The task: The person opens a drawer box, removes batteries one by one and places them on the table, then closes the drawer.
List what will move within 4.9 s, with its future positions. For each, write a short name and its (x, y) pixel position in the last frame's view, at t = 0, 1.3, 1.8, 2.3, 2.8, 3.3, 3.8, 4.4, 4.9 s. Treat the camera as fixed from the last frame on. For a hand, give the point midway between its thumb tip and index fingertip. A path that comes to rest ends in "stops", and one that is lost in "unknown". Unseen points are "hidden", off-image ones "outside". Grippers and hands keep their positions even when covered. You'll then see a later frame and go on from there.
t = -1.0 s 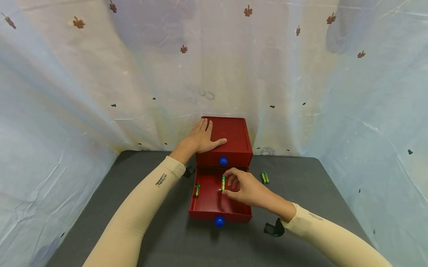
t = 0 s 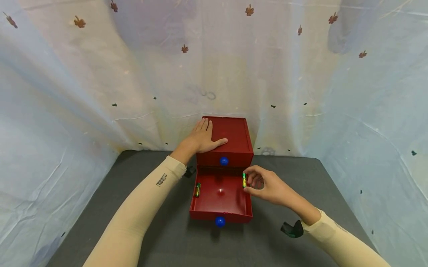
green and yellow battery: (244, 180) (268, 183) (272, 188) (273, 191) stops
right hand: (241, 184) (266, 186) (269, 188) (271, 191) (269, 192) (270, 193) (269, 193) (269, 191) (264, 186)

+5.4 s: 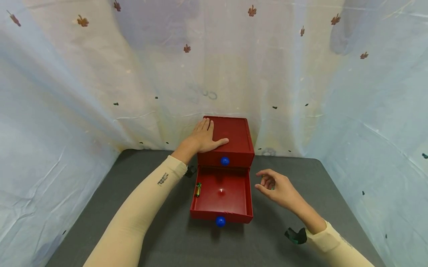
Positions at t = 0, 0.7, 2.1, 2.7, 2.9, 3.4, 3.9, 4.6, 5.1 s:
right hand: (253, 184) (233, 187) (204, 189) (200, 190) (199, 191) stops

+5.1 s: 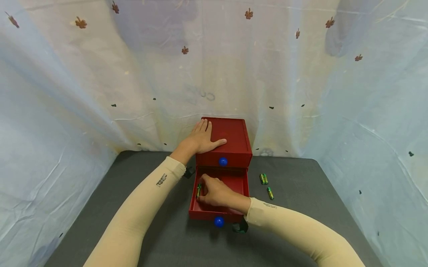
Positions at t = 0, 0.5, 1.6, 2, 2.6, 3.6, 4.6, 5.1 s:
green and yellow battery: (199, 192) (202, 191) (219, 183) (228, 182) (240, 181) (264, 183) (268, 191) (267, 193)
right hand: (195, 193) (199, 191) (217, 186) (225, 186) (238, 184) (262, 185) (266, 192) (265, 193)

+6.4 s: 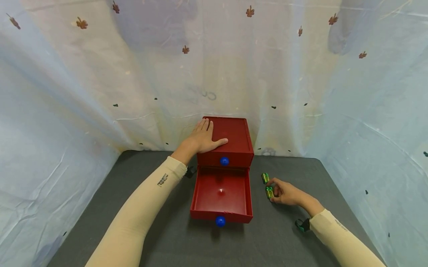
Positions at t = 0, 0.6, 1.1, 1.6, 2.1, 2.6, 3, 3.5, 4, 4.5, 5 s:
right hand: (266, 193) (266, 192) (262, 192) (257, 195) (247, 210) (246, 216) (239, 225) (230, 234) (222, 241) (219, 238) (219, 233)

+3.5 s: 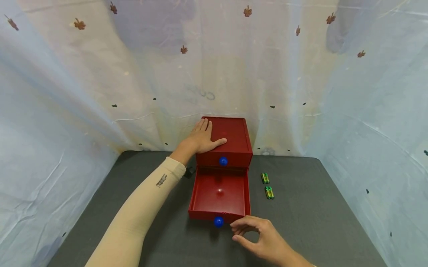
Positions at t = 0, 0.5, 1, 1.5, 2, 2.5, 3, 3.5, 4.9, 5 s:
red drawer with blue knob: (220, 196) (220, 196) (220, 196) (220, 196) (220, 195) (222, 191) (222, 187) (222, 182) (222, 175) (222, 175)
right hand: (229, 234) (221, 241) (218, 237) (218, 233) (218, 229) (220, 222) (219, 213) (218, 203) (219, 182) (219, 182)

